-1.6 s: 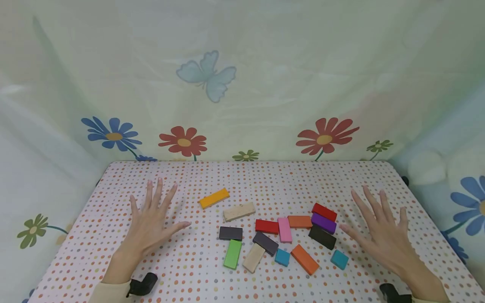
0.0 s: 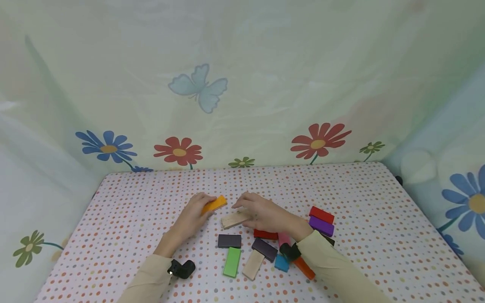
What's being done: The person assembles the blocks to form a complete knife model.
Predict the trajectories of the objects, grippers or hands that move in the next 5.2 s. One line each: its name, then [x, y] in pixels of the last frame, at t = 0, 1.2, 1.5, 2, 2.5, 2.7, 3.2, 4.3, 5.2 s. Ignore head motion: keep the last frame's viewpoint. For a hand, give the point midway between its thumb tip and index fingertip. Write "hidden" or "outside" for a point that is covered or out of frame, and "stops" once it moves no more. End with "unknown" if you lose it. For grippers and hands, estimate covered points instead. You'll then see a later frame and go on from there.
long natural wood block: [236, 219] [239, 217] [244, 206] [240, 201] [240, 201] [240, 201] hidden [241, 201] [241, 201]
dark brown block: [230, 242] [230, 242] [230, 242] [230, 242] [230, 242] [230, 242] [230, 242] [228, 241] [242, 220]
right hand: [249, 217] [249, 217] [253, 206] [248, 200] [249, 202] [246, 203] [237, 214] [233, 243] [247, 221]

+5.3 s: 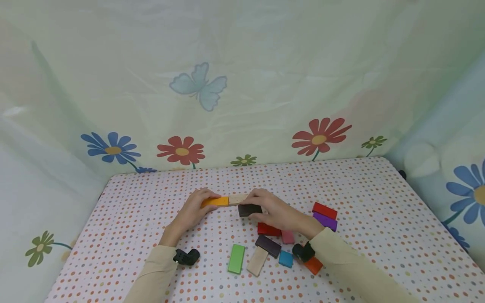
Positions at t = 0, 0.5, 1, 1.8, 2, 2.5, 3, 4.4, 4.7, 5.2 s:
dark brown block: [250, 210] [272, 196] [269, 195] stops
green block: [236, 258] [236, 258] [236, 258] [236, 258] [236, 258] [236, 258] [237, 259] [290, 196] [294, 196] [288, 196]
right hand: [256, 211] [278, 198] [275, 196] [271, 198] [262, 201] [241, 252] [245, 267] [294, 200] [298, 197] [293, 198]

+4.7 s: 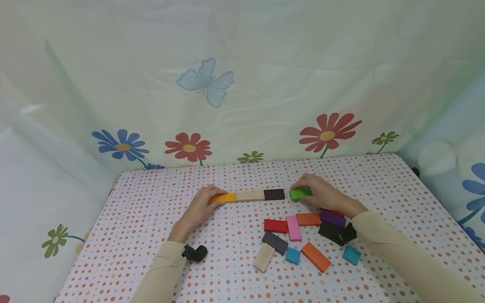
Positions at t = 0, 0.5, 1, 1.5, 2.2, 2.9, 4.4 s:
green block: [301, 194] [295, 193] [293, 193] stops
red block: [333, 210] hidden hidden hidden [332, 208] [336, 207] [310, 193]
right hand: [306, 195] [300, 195] [297, 195] [294, 194] [329, 200] [342, 207] [314, 193]

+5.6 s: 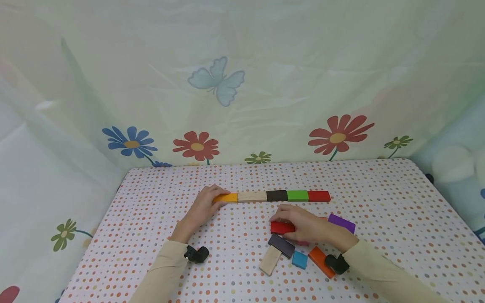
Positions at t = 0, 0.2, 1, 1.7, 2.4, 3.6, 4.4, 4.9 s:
red block: [283, 228] [282, 227] [281, 205] stops
pink block: [301, 232] [301, 232] [301, 232] [301, 232] [301, 232] [296, 231] [284, 218] [261, 205]
right hand: [286, 231] [286, 229] [287, 207] [287, 207] [290, 210] [304, 235] [292, 221] [267, 208]

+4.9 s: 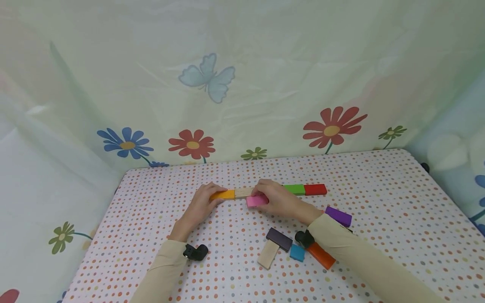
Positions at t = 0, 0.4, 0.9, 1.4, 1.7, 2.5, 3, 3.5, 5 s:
right hand: [264, 204] [265, 203] [266, 203] [276, 198] [288, 204] [284, 202] [284, 198] [284, 199] [312, 219]

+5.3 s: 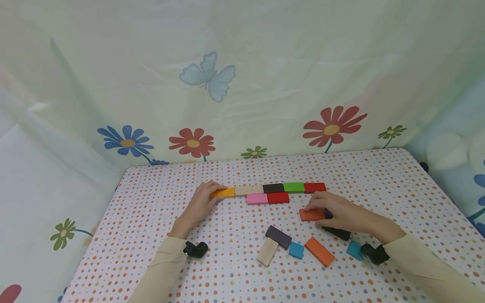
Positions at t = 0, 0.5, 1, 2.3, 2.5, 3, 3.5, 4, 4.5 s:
orange block: [311, 215] [312, 214] [284, 205] [280, 207] [280, 207] [280, 206] [280, 206] hidden hidden
dark brown block: [279, 237] [279, 237] [279, 237] [279, 237] [279, 237] [279, 237] [279, 236] [273, 222] [259, 208]
right hand: [320, 219] [317, 217] [291, 207] [288, 209] [287, 214] [285, 239] [284, 237] [278, 224] [265, 210]

